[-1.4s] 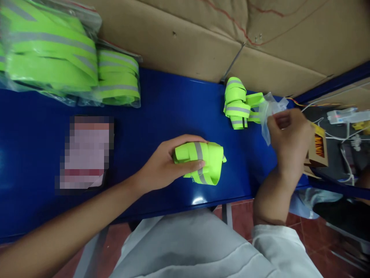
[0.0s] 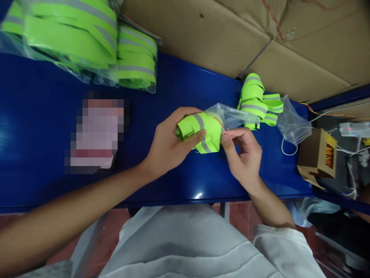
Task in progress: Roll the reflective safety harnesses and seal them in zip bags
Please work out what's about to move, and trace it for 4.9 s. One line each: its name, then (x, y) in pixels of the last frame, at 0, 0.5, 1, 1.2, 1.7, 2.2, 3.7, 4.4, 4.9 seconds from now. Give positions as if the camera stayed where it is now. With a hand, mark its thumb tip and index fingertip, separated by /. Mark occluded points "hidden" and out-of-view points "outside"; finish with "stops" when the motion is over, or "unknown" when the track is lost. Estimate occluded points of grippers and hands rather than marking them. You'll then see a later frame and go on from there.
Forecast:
neon green reflective harness: (201, 132) (200, 134) (200, 131) (195, 125) (198, 125) (197, 124) (207, 133) (205, 125) (209, 131)
clear zip bag with red seal: (230, 118) (226, 119) (224, 109) (217, 107) (218, 101) (224, 113) (219, 123) (217, 112) (213, 117)
left hand: (206, 132)/(202, 116) (203, 133)/(205, 115) (204, 131)/(202, 113) (201, 125)/(196, 109) (206, 128)/(197, 109) (200, 124)/(193, 109) (206, 148)/(222, 144) (206, 147)/(209, 150) (210, 146)/(215, 122)
right hand: (223, 139)/(223, 138) (217, 142)/(219, 141) (215, 139)/(224, 143) (215, 138)/(219, 138) (213, 137)/(223, 136) (208, 145)/(210, 148) (219, 148)/(218, 133) (210, 158)/(212, 147) (219, 145)/(228, 139)

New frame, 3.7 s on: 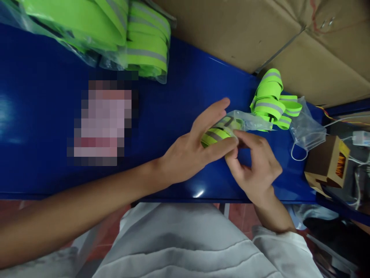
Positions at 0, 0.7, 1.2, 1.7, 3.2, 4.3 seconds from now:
neon green reflective harness: (221, 132) (220, 124) (224, 130) (232, 121) (228, 167) (207, 162)
clear zip bag with red seal: (240, 124) (240, 111) (235, 115) (233, 109) (238, 157) (208, 156)
left hand: (218, 148)/(237, 145) (219, 147)/(222, 150) (222, 146)/(233, 121) (221, 121)/(217, 112) (240, 167)/(230, 132) (206, 125)/(203, 128)
right hand: (232, 149)/(234, 134) (222, 159)/(226, 148) (233, 146)/(244, 141) (244, 136)/(255, 132) unknown

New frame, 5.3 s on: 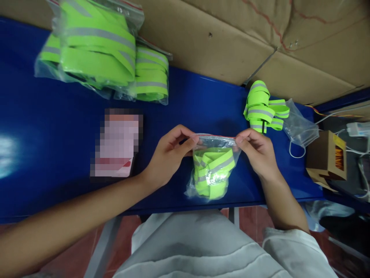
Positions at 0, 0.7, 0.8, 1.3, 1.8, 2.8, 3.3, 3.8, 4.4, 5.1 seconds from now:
neon green reflective harness: (212, 173) (212, 177) (212, 178) (212, 180) (213, 179) (210, 183) (208, 186) (206, 190) stops
clear zip bag with red seal: (212, 166) (212, 170) (212, 171) (211, 174) (212, 172) (209, 175) (208, 179) (206, 184) stops
left hand: (201, 137)/(195, 141) (206, 142)/(203, 144) (207, 143)/(203, 145) (208, 145)/(204, 147) (204, 140)/(200, 142) (207, 145)/(203, 147) (211, 151)/(207, 152) (213, 158)/(211, 159) (212, 158)/(211, 157) (210, 155)/(209, 157)
right hand: (235, 139)/(236, 144) (230, 146)/(231, 146) (228, 148)/(228, 147) (227, 150)/(229, 151) (229, 148)/(230, 149) (227, 152)/(228, 153) (225, 156)/(226, 156) (222, 160)/(223, 160) (219, 162)/(220, 161) (218, 161)/(218, 161)

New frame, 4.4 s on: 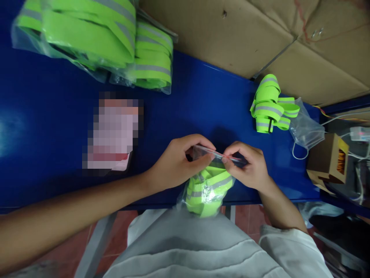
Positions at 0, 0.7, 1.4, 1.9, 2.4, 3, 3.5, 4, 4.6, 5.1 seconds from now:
neon green reflective harness: (208, 191) (208, 189) (211, 174) (220, 164) (211, 142) (218, 132) (207, 107) (192, 76) stops
clear zip bag with red seal: (208, 183) (209, 183) (213, 168) (223, 155) (214, 152) (224, 142) (209, 103) (192, 77) stops
neon green reflective harness: (271, 106) (271, 106) (271, 106) (271, 106) (271, 106) (271, 106) (271, 106) (271, 106) (252, 117) (227, 140)
left hand: (217, 155)/(215, 154) (214, 152)/(213, 154) (210, 136)/(217, 138) (215, 146)/(210, 122) (194, 147)/(215, 137) (206, 145)/(206, 132) (210, 170)/(213, 153) (220, 207)/(236, 214) (223, 148)/(220, 124) (220, 135)/(205, 108)
right hand: (222, 159)/(224, 159) (221, 159)/(222, 159) (241, 149)/(242, 140) (255, 138)/(257, 134) unknown

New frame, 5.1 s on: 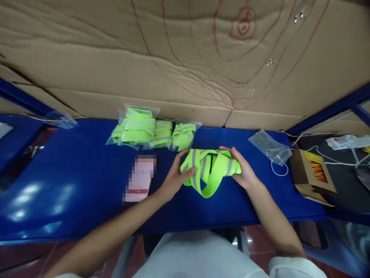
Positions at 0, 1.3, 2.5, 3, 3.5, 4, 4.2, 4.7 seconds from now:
left hand: (196, 167)/(191, 153) (192, 182)/(201, 183) (198, 180)/(200, 173) (197, 179)/(198, 173) (197, 180)/(197, 175) (199, 180)/(198, 174) (198, 179)/(199, 169) (196, 178)/(197, 173)
right hand: (230, 148)/(219, 149) (237, 153)/(235, 148) (216, 172)/(208, 167) (215, 171)/(207, 168) (215, 172)/(208, 169) (218, 167)/(213, 166) (223, 163)/(217, 163) (221, 164)/(215, 163)

